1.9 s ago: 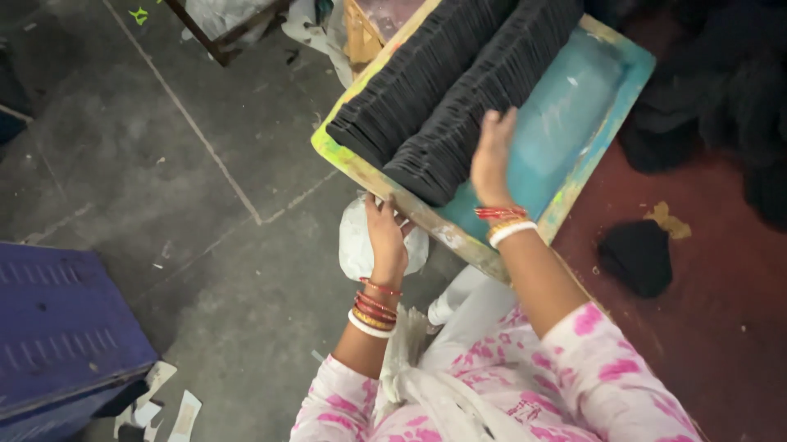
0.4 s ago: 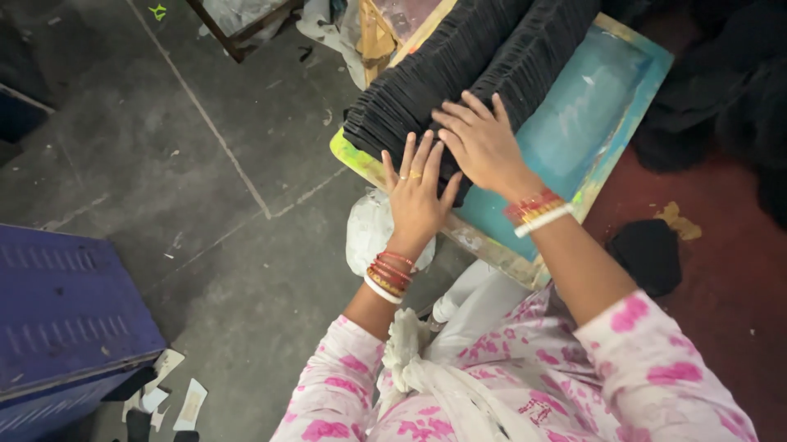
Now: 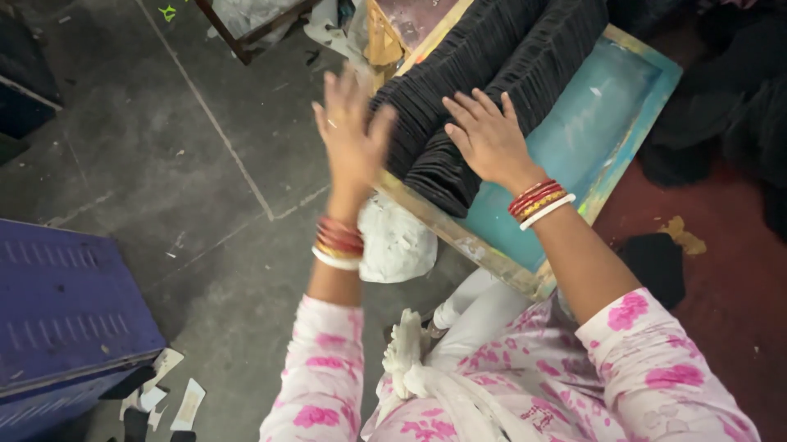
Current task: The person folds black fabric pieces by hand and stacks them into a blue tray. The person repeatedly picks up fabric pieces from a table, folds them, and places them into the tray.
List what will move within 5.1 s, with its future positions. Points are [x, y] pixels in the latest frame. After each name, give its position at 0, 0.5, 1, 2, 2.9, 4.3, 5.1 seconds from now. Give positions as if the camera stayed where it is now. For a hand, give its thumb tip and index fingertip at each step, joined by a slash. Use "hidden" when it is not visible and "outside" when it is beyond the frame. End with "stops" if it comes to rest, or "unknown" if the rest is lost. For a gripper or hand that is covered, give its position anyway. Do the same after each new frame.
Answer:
stack of black fabric pieces: [652, 268] [652, 268] [652, 268] [652, 268] [652, 268] [659, 289] [663, 281]
left hand: [396, 116]/[373, 77] [403, 106]/[397, 68] [429, 106]/[431, 65] [492, 143]/[500, 97] [402, 174]/[380, 144] [617, 288]/[641, 265] [422, 207]/[418, 193]
right hand: [450, 129]/[450, 98] [483, 193]/[491, 159] [479, 193]/[493, 153] [520, 227]/[529, 202] [536, 204]/[569, 175] [654, 305]/[670, 281] [664, 298]/[691, 285]

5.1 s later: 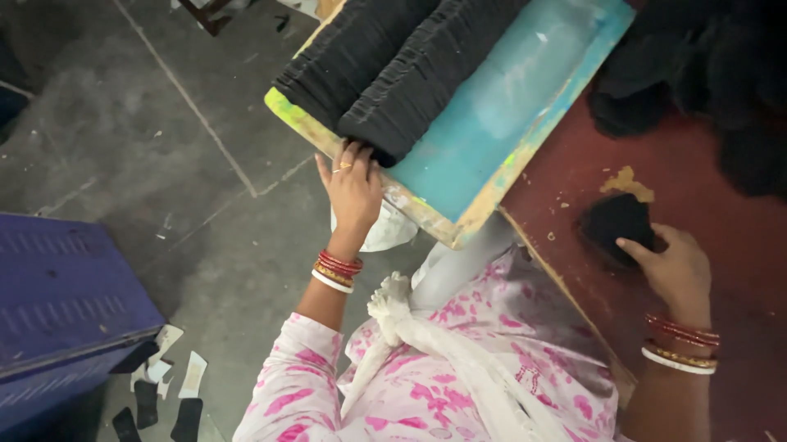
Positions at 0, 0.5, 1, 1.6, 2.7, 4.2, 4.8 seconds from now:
blue tray with wooden frame: [453, 80] [453, 80] [453, 80] [453, 80] [466, 76] [474, 91] [483, 94]
stack of black fabric pieces: [617, 226] [610, 225] [589, 190] [589, 190] [589, 190] [528, 135] [341, 129]
thin bunch of black fabric pieces: hidden [627, 227] [365, 130] [357, 123] hidden hidden hidden
left hand: [374, 165]/[370, 152] [377, 171]/[372, 148] [384, 170]/[375, 142] [366, 156]/[359, 136] [331, 142]/[315, 121] [342, 147]/[328, 105] [331, 139]/[330, 108]
right hand: [621, 244]/[648, 230] [618, 243]/[659, 236] [378, 145]/[389, 131] [368, 142]/[374, 121] [455, 233]/[463, 204] [523, 164]/[543, 148] [364, 148]/[364, 143]

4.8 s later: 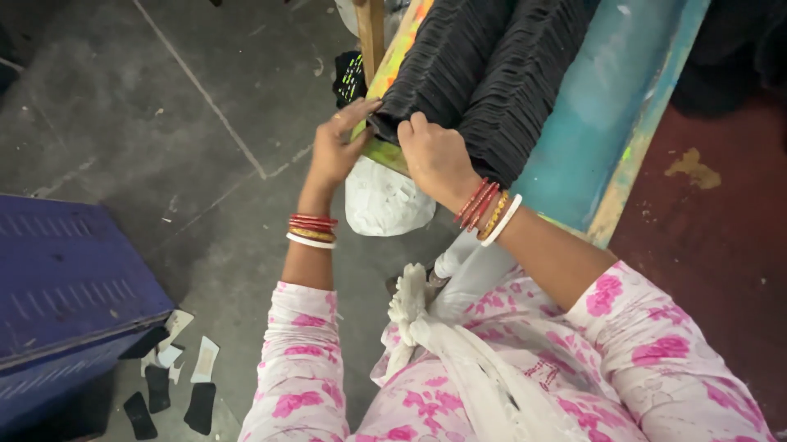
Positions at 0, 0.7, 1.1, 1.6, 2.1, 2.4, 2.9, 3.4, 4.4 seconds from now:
blue tray with wooden frame: [539, 80] [531, 76] [515, 75] [493, 18] [474, 41] stops
left hand: [370, 132]/[372, 98] [401, 160]/[373, 105] [425, 195]/[417, 180] [369, 94]/[363, 76] [637, 175]/[647, 158] [641, 168]/[636, 160] [642, 164]/[639, 151] [643, 167]/[640, 156] [599, 171]/[606, 160]
right hand: [411, 142]/[412, 137] [539, 147]/[556, 122] [583, 199]/[603, 185] [523, 214]/[533, 181] [692, 169]/[696, 154] [775, 41]/outside outside [738, 32]/outside [747, 258]/outside

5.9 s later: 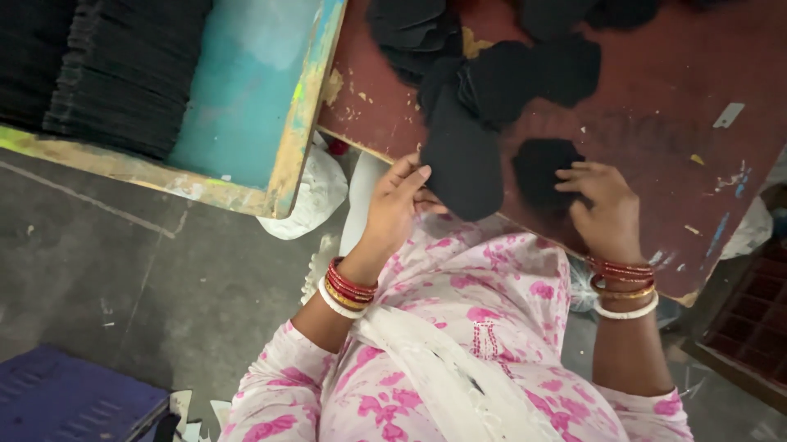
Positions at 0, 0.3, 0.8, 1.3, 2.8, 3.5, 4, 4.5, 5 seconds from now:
small bunch of black fabric pieces: [465, 172] [475, 185] [465, 201] [476, 192] [473, 171] hidden hidden hidden hidden
black fabric piece: [546, 173] [550, 175] [550, 175] [550, 175] [540, 167] [523, 165] stops
bunch of black fabric pieces: [498, 81] [498, 81] [498, 81] [498, 81] [498, 81] [498, 81] [495, 100] [454, 154] [456, 163]
left hand: [421, 168]/[432, 160] [430, 182]/[442, 171] [426, 199]/[438, 187] [462, 217]/[479, 199] [460, 191]/[460, 165] [494, 95]/[458, 64] [470, 98]/[459, 64] [414, 161]/[449, 127] [427, 163]/[452, 140]
right hand: [585, 197]/[566, 180] [578, 200]/[557, 183] [493, 230]/[495, 228] [509, 238]/[497, 220] [547, 185]/[560, 168] [539, 171]/[561, 130] [537, 153]/[552, 125] [483, 178]/[512, 131] [496, 174]/[518, 166]

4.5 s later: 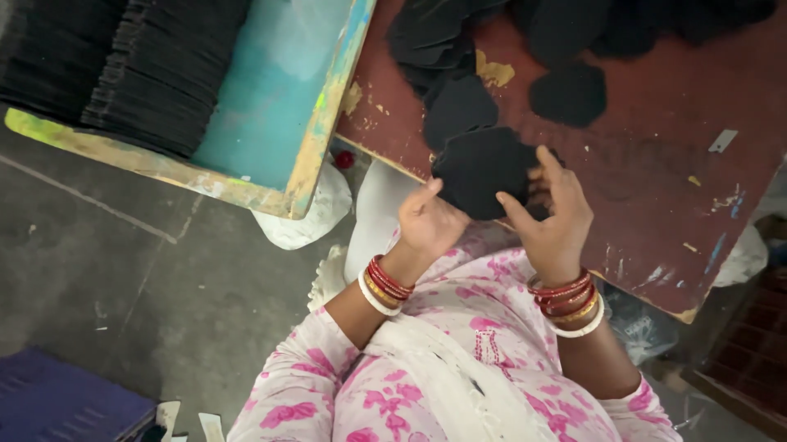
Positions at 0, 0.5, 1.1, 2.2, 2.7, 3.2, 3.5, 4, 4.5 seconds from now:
bunch of black fabric pieces: [482, 172] [481, 181] [467, 178] [494, 172] [499, 177] [496, 170] [514, 179] [547, 172] [546, 173]
bunch of black fabric pieces: [460, 110] [460, 110] [460, 110] [460, 110] [460, 110] [460, 110] [460, 110] [460, 110] [460, 143]
left hand: [436, 176]/[471, 146] [447, 179]/[471, 158] [428, 177]/[456, 154] [462, 195]/[469, 176] [472, 198]/[480, 190] [462, 192]/[473, 180] [474, 196]/[479, 167] [448, 112]/[415, 68] [463, 163]/[440, 144]
right hand: [501, 197]/[532, 155] [511, 194]/[534, 188] [552, 195]/[579, 183] [571, 185]/[582, 177] [594, 182]/[594, 188] [568, 188]/[588, 185] [546, 205]/[557, 192] [537, 202]/[552, 182] [515, 192]/[527, 168]

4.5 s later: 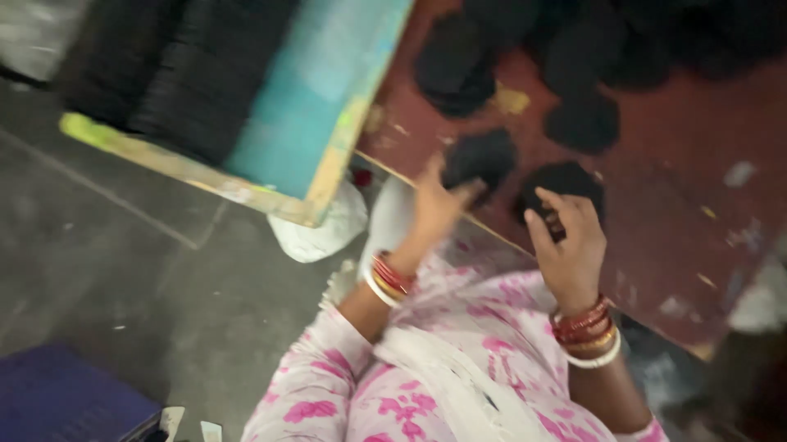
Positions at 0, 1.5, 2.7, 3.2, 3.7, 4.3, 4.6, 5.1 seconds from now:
bunch of black fabric pieces: [477, 165] [482, 217] [467, 224] [465, 241] [474, 248] [471, 242] [466, 238] [490, 252]
black fabric piece: hidden hidden hidden [495, 221] [578, 203] [584, 199] [578, 197] [568, 198]
left hand: [478, 183]/[457, 165] [483, 234]/[483, 208] [462, 242]/[470, 200] [420, 219]/[463, 192] [433, 213]/[468, 194] [427, 210]/[463, 193] [423, 208]/[457, 194] [454, 220]/[488, 214]
right hand: [529, 214]/[542, 191] [539, 218]/[557, 195] [532, 237]/[519, 222] [533, 253]/[527, 236] [609, 220]/[611, 203] [613, 227]/[621, 214] [610, 227]/[613, 215] [545, 243]/[544, 226]

